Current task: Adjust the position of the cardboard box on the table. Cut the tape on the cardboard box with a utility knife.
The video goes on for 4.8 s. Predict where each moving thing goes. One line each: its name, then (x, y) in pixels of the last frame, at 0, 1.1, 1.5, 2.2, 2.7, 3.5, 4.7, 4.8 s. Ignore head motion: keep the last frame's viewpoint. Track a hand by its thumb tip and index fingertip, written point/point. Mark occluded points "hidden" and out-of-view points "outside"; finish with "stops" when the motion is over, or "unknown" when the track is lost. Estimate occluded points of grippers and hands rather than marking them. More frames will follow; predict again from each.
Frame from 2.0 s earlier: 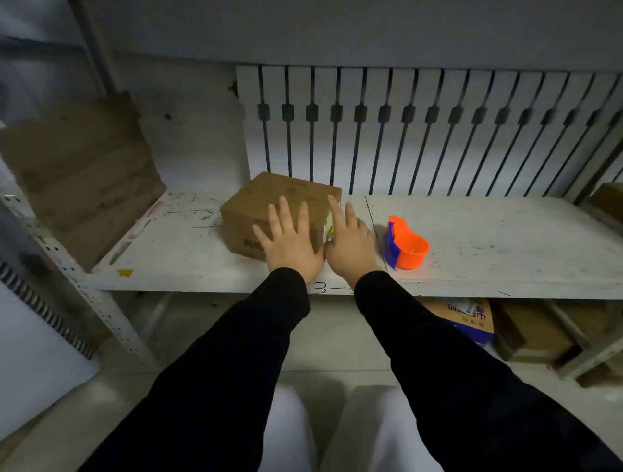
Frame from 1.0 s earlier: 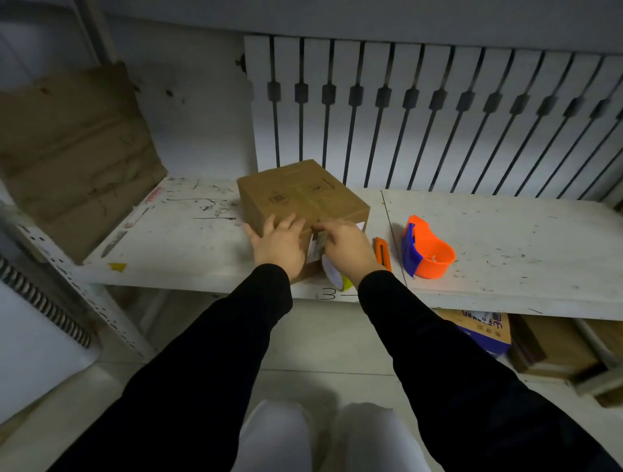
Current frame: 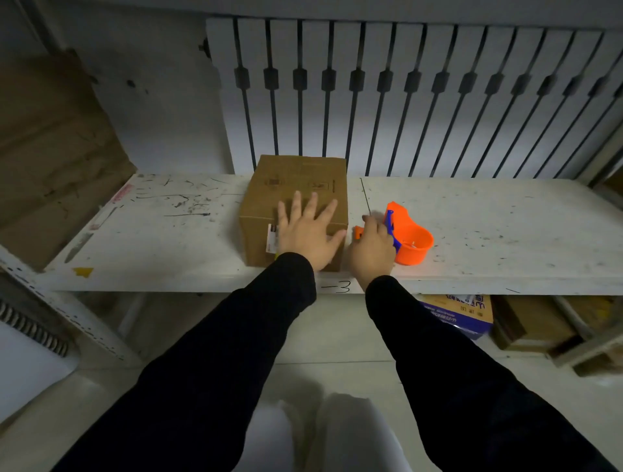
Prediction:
yellow tape roll: (292, 287) (292, 287) (292, 287) (292, 287) (290, 274) (296, 274) (300, 280) (306, 283)
orange utility knife: (358, 236) (377, 239) (363, 246) (339, 241) (318, 230) (328, 234) (351, 243) (351, 246)
left hand: (344, 224)/(333, 194) (338, 234)/(326, 201) (340, 233)/(360, 248) (310, 237)/(318, 225) (286, 248)/(281, 250) (288, 241)/(290, 244) (280, 253)/(286, 251) (288, 253)/(293, 253)
right hand: (358, 236)/(367, 217) (370, 241)/(366, 240) (351, 243)/(342, 239) (337, 230)/(331, 230) (320, 237)/(326, 240) (333, 233)/(329, 226) (363, 240)/(353, 235) (355, 247)/(351, 243)

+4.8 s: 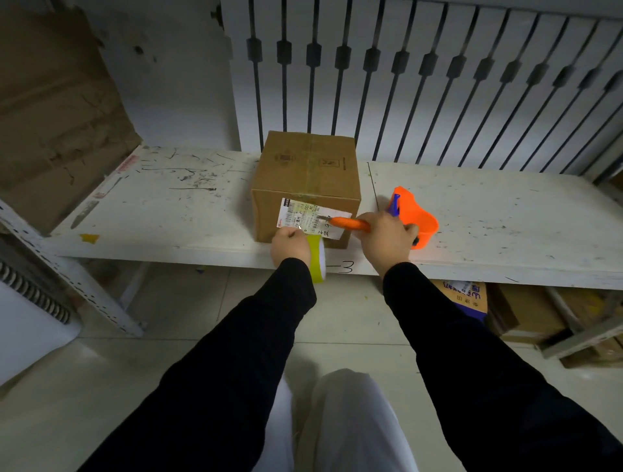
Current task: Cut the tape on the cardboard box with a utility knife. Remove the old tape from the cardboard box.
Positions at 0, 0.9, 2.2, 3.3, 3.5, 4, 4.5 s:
brown cardboard box with white label: (307, 185) (307, 185) (307, 185) (306, 179) (305, 178) (273, 183) (270, 192)
yellow tape roll: (312, 258) (387, 240) (368, 228) (368, 228) (368, 228) (368, 228) hidden
orange utility knife: (358, 225) (386, 222) (405, 240) stops
left hand: (295, 229)/(299, 230) (393, 226)/(381, 215) (356, 209)/(361, 195) (297, 207)/(291, 181) (292, 207)/(289, 180) (264, 213)/(259, 176) (366, 212)/(374, 184)
right hand: (361, 227)/(357, 223) (379, 224)/(378, 214) (381, 198)/(369, 186) (304, 203)/(321, 187) (300, 206)/(318, 186) (276, 210)/(285, 186) (374, 212)/(372, 194)

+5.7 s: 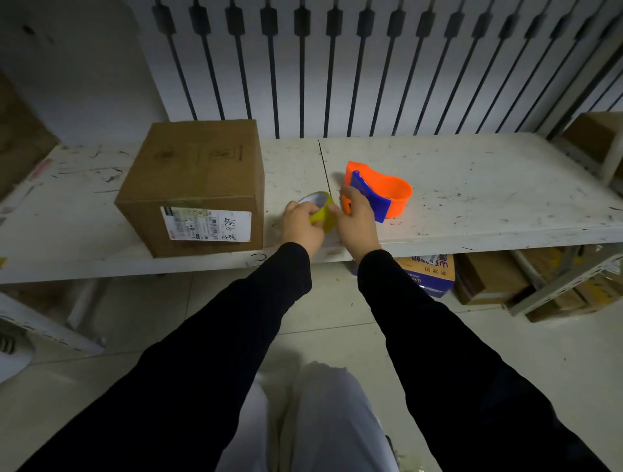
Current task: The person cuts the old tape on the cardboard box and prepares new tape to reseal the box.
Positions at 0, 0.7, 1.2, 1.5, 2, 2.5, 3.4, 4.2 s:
yellow tape roll: (318, 210) (304, 211) (315, 234) (320, 241) (314, 249) (330, 240) (311, 242) (310, 246)
left hand: (314, 220)/(316, 211) (306, 221)/(303, 217) (321, 222)/(313, 204) (328, 220)/(321, 205) (323, 208)/(312, 215) (326, 183)/(332, 191) (289, 183)/(294, 184) (289, 182)/(296, 182)
right hand: (328, 207)/(339, 188) (313, 209)/(315, 201) (323, 206)/(314, 206) (332, 204)/(325, 206) (327, 193)/(320, 193) (331, 166)/(341, 138) (318, 188)/(315, 196) (318, 185)/(311, 186)

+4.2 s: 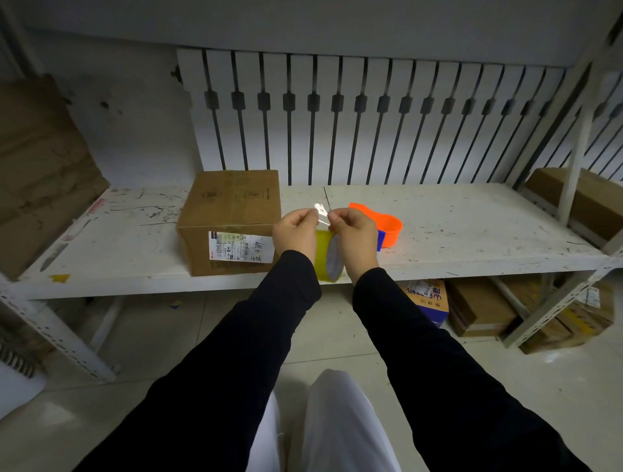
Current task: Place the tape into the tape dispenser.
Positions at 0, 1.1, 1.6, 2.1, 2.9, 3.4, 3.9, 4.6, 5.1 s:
yellow tape roll: (327, 256) (324, 258) (324, 259) (326, 258) (320, 258) (336, 256) (345, 250) (365, 238) (403, 222)
left hand: (312, 211)/(316, 212) (314, 210)/(317, 223) (308, 211)/(310, 223) (320, 222)/(329, 207) (328, 217)/(320, 219) (336, 221)/(330, 245) (338, 233)/(340, 238) (359, 226)/(364, 230) (392, 200)/(393, 192)
right hand: (333, 213)/(327, 214) (334, 220)/(325, 212) (331, 220)/(326, 222) (334, 221)/(329, 221) (334, 219)/(331, 223) (350, 214)/(344, 217) (372, 219)/(367, 220) (383, 229)/(375, 207) (407, 226)/(410, 217)

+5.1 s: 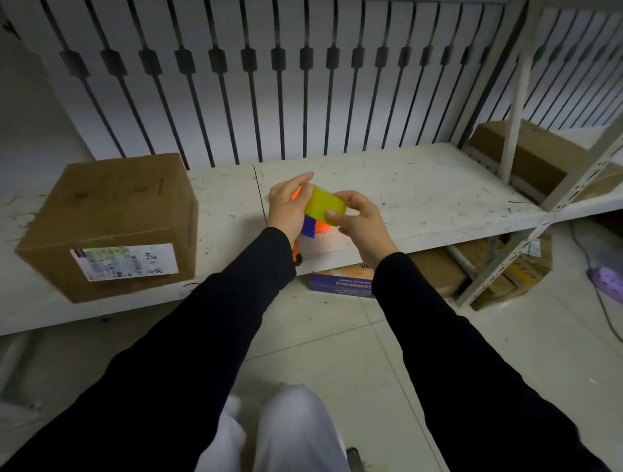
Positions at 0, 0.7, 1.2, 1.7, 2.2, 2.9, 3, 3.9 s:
yellow tape roll: (325, 206) (359, 211) (340, 222) (330, 223) stops
orange utility knife: (295, 249) (295, 249) (295, 249) (279, 241) (264, 234) (247, 226) (245, 227) (235, 245)
orange and blue tape dispenser: (313, 218) (307, 208) (300, 217) (294, 221) stops
left hand: (307, 182)/(310, 171) (327, 227)/(322, 210) (301, 235)/(312, 226) (273, 224)/(259, 210) (266, 246)/(257, 243) (258, 245)/(256, 240) (249, 250)/(255, 239) (235, 257)/(246, 257)
right hand: (327, 212)/(330, 201) (360, 224)/(356, 214) (341, 234)/(335, 226) (327, 225)/(330, 217) (281, 229)/(275, 231) (241, 229)/(235, 241) (241, 230)/(235, 241) (241, 257)/(235, 256)

